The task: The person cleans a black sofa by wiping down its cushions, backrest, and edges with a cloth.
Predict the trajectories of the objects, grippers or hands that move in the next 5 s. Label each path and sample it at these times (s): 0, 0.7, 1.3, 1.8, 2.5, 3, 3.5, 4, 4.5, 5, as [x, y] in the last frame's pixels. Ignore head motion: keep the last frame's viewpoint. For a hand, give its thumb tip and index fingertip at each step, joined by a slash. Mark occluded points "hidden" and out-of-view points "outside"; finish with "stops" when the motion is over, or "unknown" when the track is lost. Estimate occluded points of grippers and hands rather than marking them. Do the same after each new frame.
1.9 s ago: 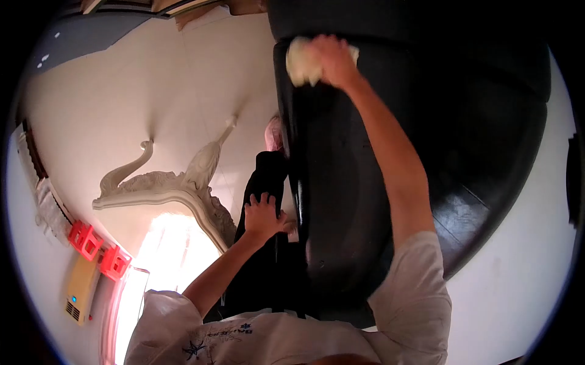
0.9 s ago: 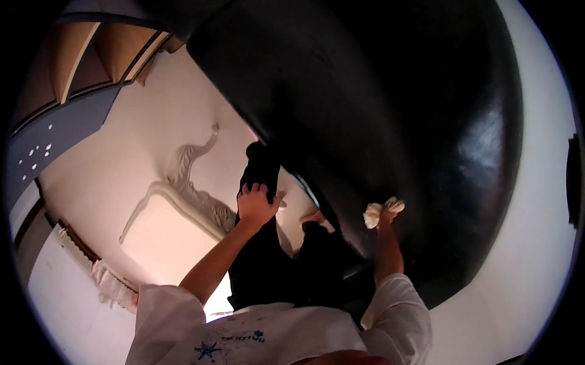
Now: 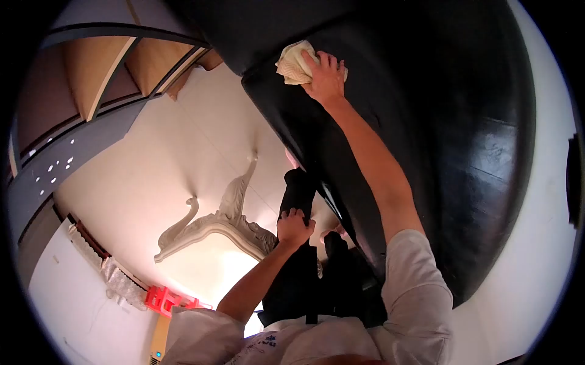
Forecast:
pale yellow cloth: [301, 63] [397, 234] [325, 24] [326, 135] [329, 68] [352, 35] [419, 172] [361, 16] [413, 108] [430, 210]
left hand: [310, 222]/[300, 217] [324, 240]/[310, 228] [298, 217]/[287, 211] [294, 202]/[286, 202] [274, 86]/[257, 108] [272, 85]/[251, 107] [271, 86]/[250, 104] [274, 87]/[252, 108] [271, 88]/[252, 101] [304, 238]/[277, 229]
right hand: [309, 77]/[308, 49] [396, 228]/[408, 223] [319, 31]/[335, 18] [326, 146]/[331, 120] [328, 76]/[337, 54] [352, 43]/[367, 33] [417, 167]/[430, 173] [365, 20]/[368, 6] [418, 115]/[422, 101] [427, 212]/[438, 206]

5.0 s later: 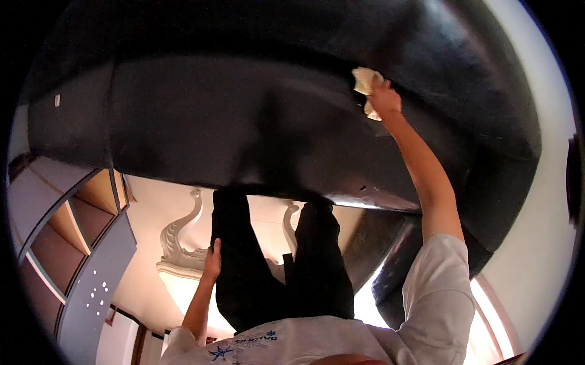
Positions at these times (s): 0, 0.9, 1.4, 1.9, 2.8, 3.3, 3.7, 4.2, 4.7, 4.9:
pale yellow cloth: [369, 88] [280, 94] [250, 101] [436, 145] [460, 183] [451, 131] [408, 105] [473, 166] [412, 110] [383, 103]
left hand: [219, 240]/[209, 244] [274, 260]/[256, 237] [284, 262]/[269, 239] [319, 252]/[314, 235] [421, 176]/[431, 170] [422, 179]/[432, 172] [422, 177]/[432, 172] [425, 182]/[436, 176] stops
right hand: [369, 93]/[374, 74] [273, 106]/[295, 81] [253, 113]/[254, 91] [433, 157]/[439, 145] [467, 178]/[465, 187] [448, 132]/[453, 134] [405, 116]/[406, 110] [469, 159]/[474, 158] [405, 112]/[415, 108] [385, 111]/[384, 109]

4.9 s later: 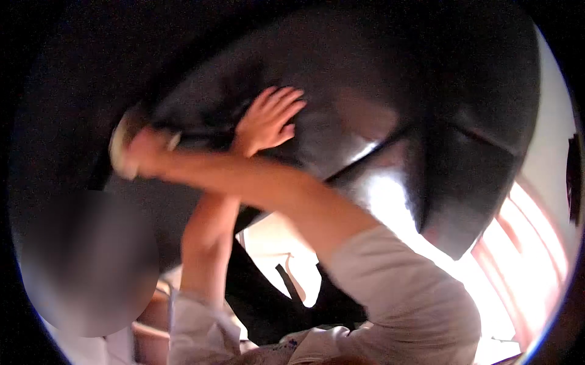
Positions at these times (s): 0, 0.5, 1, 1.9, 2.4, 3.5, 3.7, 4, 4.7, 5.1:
pale yellow cloth: [130, 142] [291, 35] [494, 104] [413, 102] [446, 167] [513, 181] [538, 164] [538, 141] [554, 143] [544, 132]
left hand: [289, 123]/[300, 99] [281, 132]/[289, 110] [282, 132]/[288, 108] unknown
right hand: [139, 143]/[144, 134] [299, 52]/[302, 36] [501, 118]/[500, 100] [415, 117]/[422, 97] [448, 176]/[454, 158] [506, 181]/[521, 187] [540, 161]/[538, 162] [541, 135]/[545, 136] [561, 150]/[556, 139] [552, 128]/[553, 136]

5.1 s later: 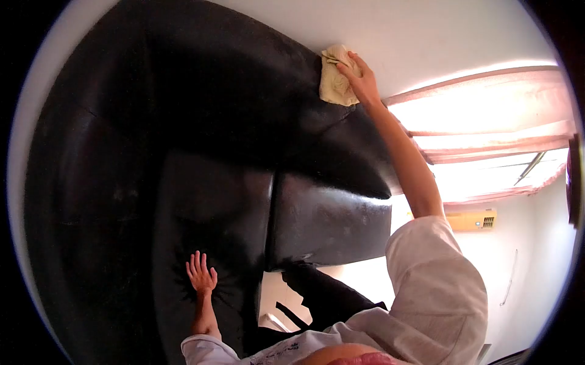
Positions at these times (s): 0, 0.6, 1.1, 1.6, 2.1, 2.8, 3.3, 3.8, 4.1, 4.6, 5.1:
pale yellow cloth: [338, 77] [223, 21] [313, 68] [190, 4] [88, 48] [138, 10] [60, 177] [145, 178] [56, 159] [105, 136] [158, 149]
right hand: [337, 66]/[355, 57] [225, 15]/outside [312, 63]/[320, 43] outside [81, 50]/[74, 34] [134, 7]/outside [80, 185]/[61, 172] [142, 175]/[153, 159] [62, 130]/[63, 97] [108, 127]/[109, 102] [157, 144]/[159, 128]

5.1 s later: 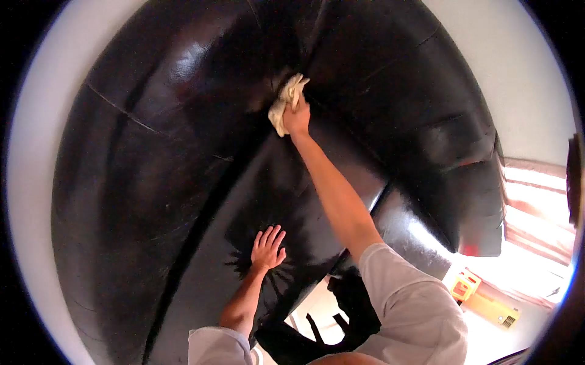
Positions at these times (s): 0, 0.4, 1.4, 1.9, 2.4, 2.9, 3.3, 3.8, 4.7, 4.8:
pale yellow cloth: [287, 103] [338, 4] [304, 65] [331, 26] [300, 10] [306, 96] [377, 20] [302, 65] [394, 30] [382, 35]
right hand: [288, 98]/[297, 83] outside [296, 77]/[313, 43] [331, 37]/[346, 1] [297, 19]/outside [320, 107]/[320, 72] [367, 0]/outside [325, 75]/[308, 57] [389, 51]/[388, 21] [386, 56]/[382, 24]

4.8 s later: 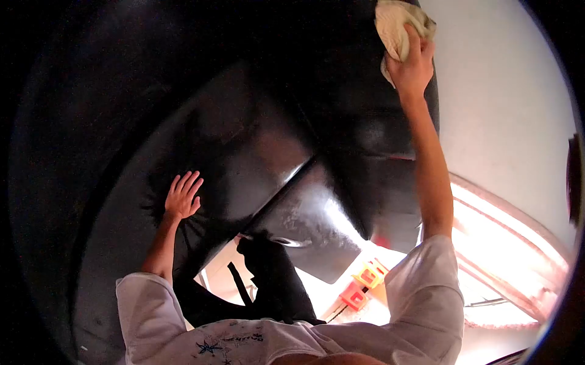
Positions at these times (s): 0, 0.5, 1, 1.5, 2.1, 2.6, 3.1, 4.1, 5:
pale yellow cloth: [400, 33] [310, 116] [415, 102] [355, 98] [428, 50] hidden hidden hidden outside
left hand: [197, 197]/[200, 178] [201, 196]/[205, 178] [210, 191]/[215, 172] [209, 193]/[213, 175] [197, 194]/[201, 172] [200, 191]/[205, 169] [201, 194]/[203, 172] [154, 362]/[150, 352] unknown
right hand: [391, 50]/[408, 25] [318, 125]/[307, 113] [423, 95]/[442, 83] [358, 113]/[358, 95] [431, 68]/[452, 34] unknown

